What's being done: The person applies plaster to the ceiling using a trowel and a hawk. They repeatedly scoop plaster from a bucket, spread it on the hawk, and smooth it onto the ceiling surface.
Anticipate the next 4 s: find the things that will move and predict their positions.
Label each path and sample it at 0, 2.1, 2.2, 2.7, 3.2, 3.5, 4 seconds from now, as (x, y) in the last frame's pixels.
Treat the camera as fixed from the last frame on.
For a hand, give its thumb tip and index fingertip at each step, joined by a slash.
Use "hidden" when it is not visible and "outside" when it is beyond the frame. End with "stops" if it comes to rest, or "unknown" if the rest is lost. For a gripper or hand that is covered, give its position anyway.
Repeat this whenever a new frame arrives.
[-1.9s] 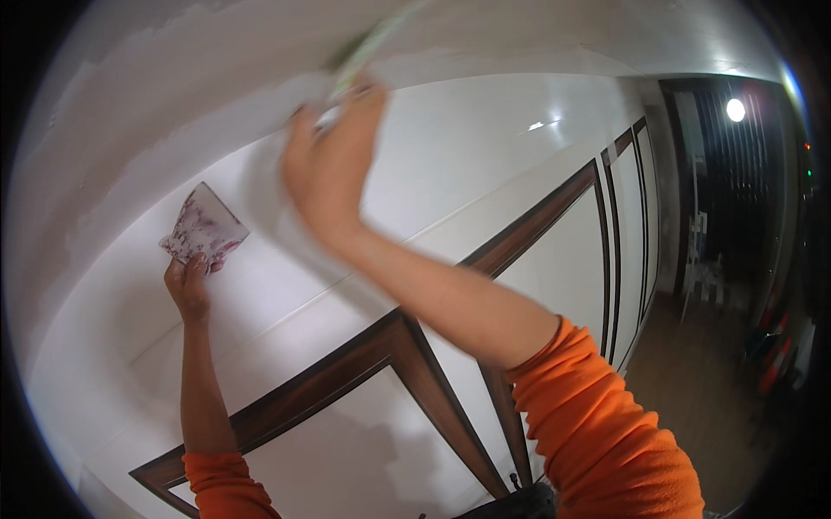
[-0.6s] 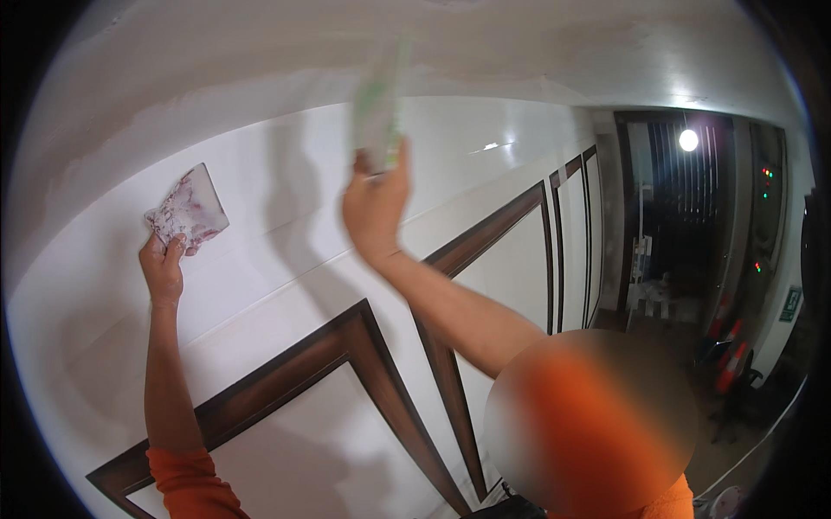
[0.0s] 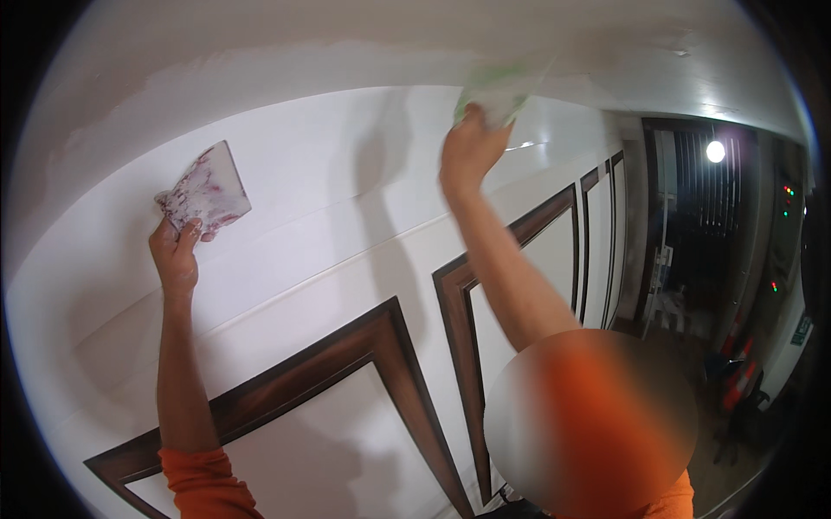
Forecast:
purple-patterned plaster scraper: (209, 192) outside outside outside outside outside (555, 509)
green and white plaster scraper: (500, 91) outside outside outside (528, 517) (546, 513) (580, 499)
left hand: (193, 217)/(196, 203) outside outside outside outside outside (551, 518)/(553, 518)

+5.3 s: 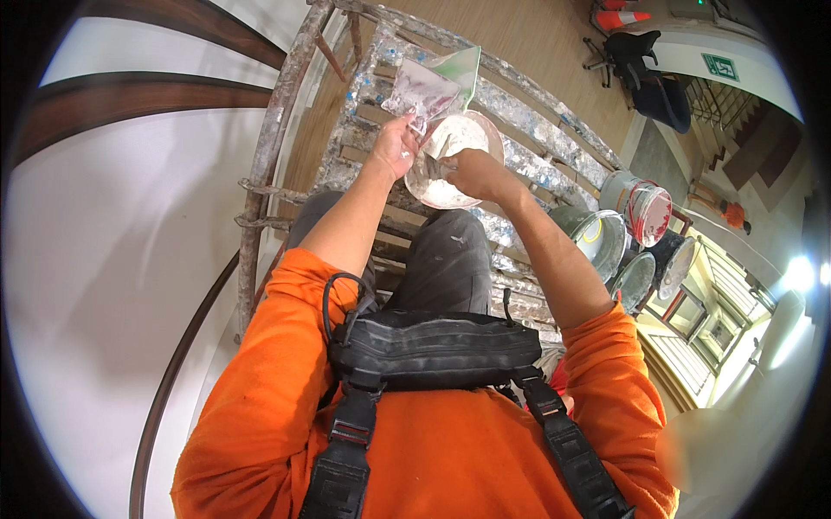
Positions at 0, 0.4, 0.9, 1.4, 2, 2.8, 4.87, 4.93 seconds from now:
purple-patterned plaster scraper: (421, 91) (421, 93) (366, 124) (443, 149) (334, 113) (358, 153) (519, 219) (522, 225)
green and white plaster scraper: (458, 73) (460, 75) (414, 138) (464, 210) (391, 178) (495, 210) (529, 224) (532, 226)
plaster-covered putty knife: (441, 166) (445, 176) (511, 188) (510, 206) (468, 169) hidden hidden hidden
left hand: (410, 112)/(421, 116) (409, 114)/(419, 113) (351, 123)/(362, 116) (420, 159)/(434, 152) (320, 144)/(342, 117) (328, 172)/(345, 135) (471, 253)/(490, 228) (471, 255)/(494, 232)
right hand: (453, 175)/(454, 174) (458, 182)/(451, 172) (522, 213)/(520, 195) (504, 237)/(521, 224) (481, 203)/(481, 183) (518, 245)/(516, 220) (563, 242)/(552, 215) (566, 244)/(556, 215)

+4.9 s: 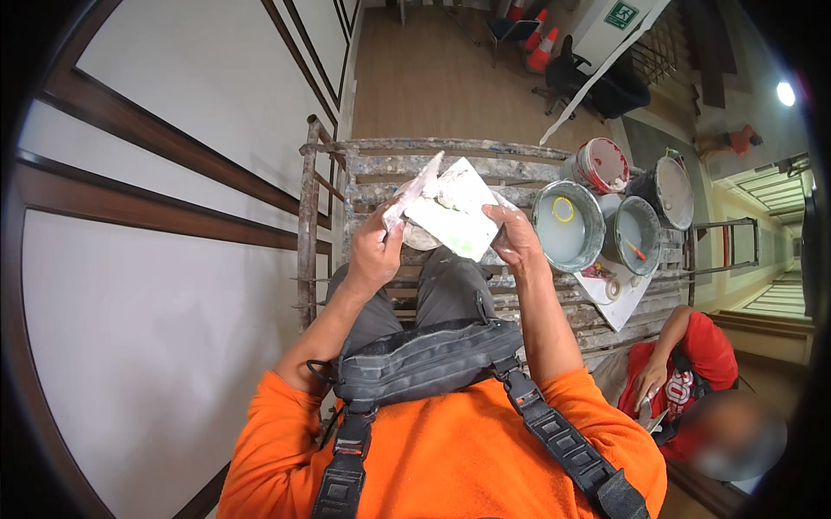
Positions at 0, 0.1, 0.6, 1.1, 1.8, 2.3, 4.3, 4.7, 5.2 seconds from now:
purple-patterned plaster scraper: (414, 192) (416, 193) (420, 243) (253, 237) (253, 225) (314, 209) hidden hidden hidden
green and white plaster scraper: (457, 209) (458, 208) (463, 217) (445, 231) (340, 276) (442, 226) (370, 192) (310, 244) (208, 256)
left hand: (397, 226)/(400, 206) (397, 226)/(402, 205) (401, 255)/(410, 237) (258, 240)/(273, 229) (264, 208)/(275, 224) (286, 214)/(294, 210) (95, 445)/(92, 428) (84, 405)/(82, 387) unknown
right hand: (486, 205)/(475, 197) (486, 203)/(475, 193) (476, 215)/(449, 201) (464, 217)/(438, 204) (351, 248)/(340, 246) (465, 225)/(450, 208) (387, 192)/(361, 193) (317, 232)/(304, 234) (226, 255)/(207, 242)

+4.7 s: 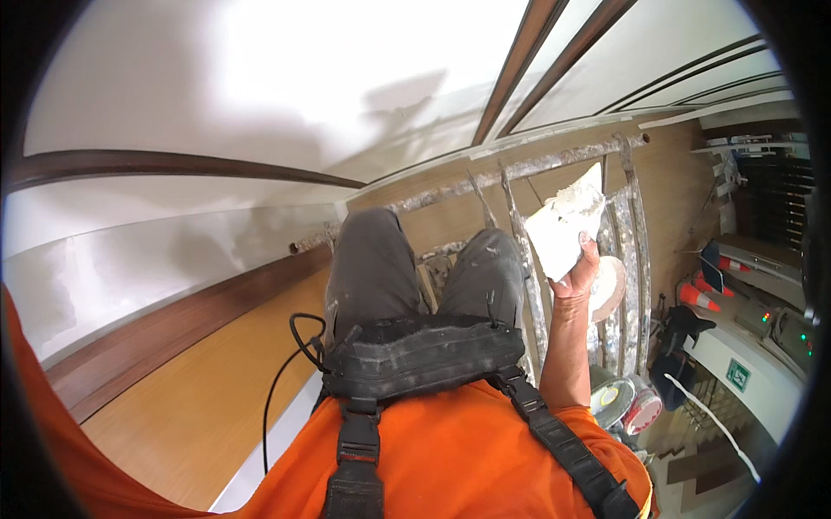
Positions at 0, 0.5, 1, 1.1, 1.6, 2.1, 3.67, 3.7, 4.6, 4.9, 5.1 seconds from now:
green and white plaster scraper: (567, 223) (580, 141) hidden hidden hidden hidden hidden hidden hidden hidden hidden
right hand: (587, 236)/(571, 210) (602, 187)/(583, 126) unknown

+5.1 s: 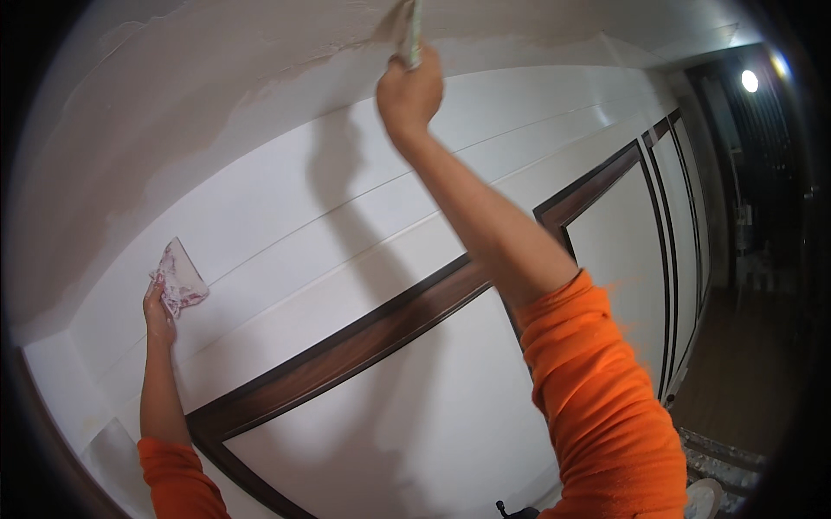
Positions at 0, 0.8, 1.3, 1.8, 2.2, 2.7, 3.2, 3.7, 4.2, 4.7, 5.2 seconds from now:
green and white plaster scraper: (410, 31) (510, 37) (358, 31) (539, 5) (361, 24) (423, 4) (493, 19) (243, 99) (490, 36) (220, 102) outside
left hand: (159, 283)/(166, 271) (162, 280)/(167, 267) (165, 276)/(170, 264) (174, 267)/(180, 254) (162, 277)/(168, 266) (162, 280)/(167, 268) (161, 281)/(166, 270) (164, 271)/(172, 262) stops
right hand: (403, 64)/(412, 48) (499, 54)/(499, 53) (341, 61)/(361, 29) (530, 14)/(533, 13) (358, 60)/(375, 45) (404, 27)/(423, 13) (484, 38)/(487, 34) (257, 141)/(266, 103) (478, 43)/(494, 48) (226, 145)/(239, 103) (485, 6)/(492, 10)

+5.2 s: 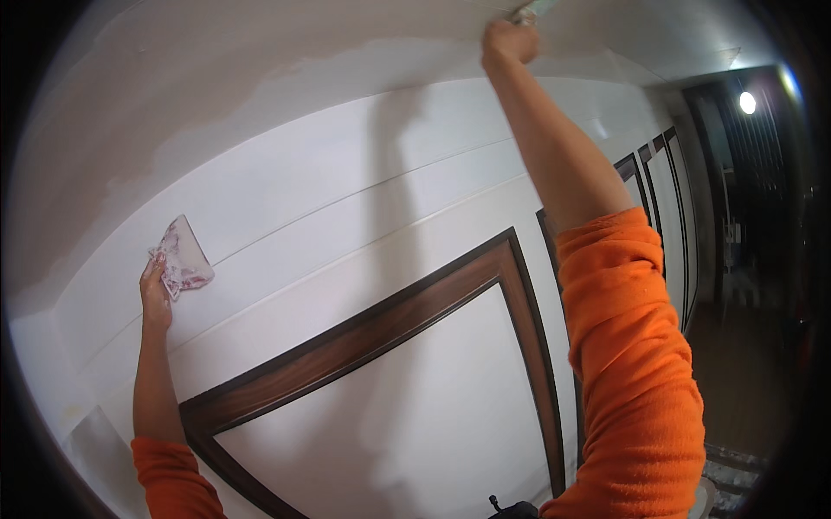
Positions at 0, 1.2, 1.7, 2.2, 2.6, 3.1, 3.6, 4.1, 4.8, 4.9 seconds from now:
purple-patterned plaster scraper: (183, 257) (171, 268) (178, 264) (186, 258) (177, 263) outside hidden hidden hidden hidden
green and white plaster scraper: (527, 13) (482, 57) (429, 31) (412, 3) (400, 57) (274, 21) (456, 27) (209, 132) (376, 25) (368, 13)
left hand: (155, 266)/(161, 252) (150, 270)/(155, 258) (156, 266)/(161, 255) (163, 258)/(168, 248) (156, 263)/(159, 257) outside outside outside outside outside
right hand: (495, 25)/(500, 29) (489, 78)/(492, 66) (415, 64)/(418, 57) (371, 45)/(403, 12) (396, 81)/(407, 70) (257, 81)/(275, 29) (432, 39)/(441, 37) (217, 167)/(225, 133) (345, 69)/(352, 52) (319, 68)/(334, 42)

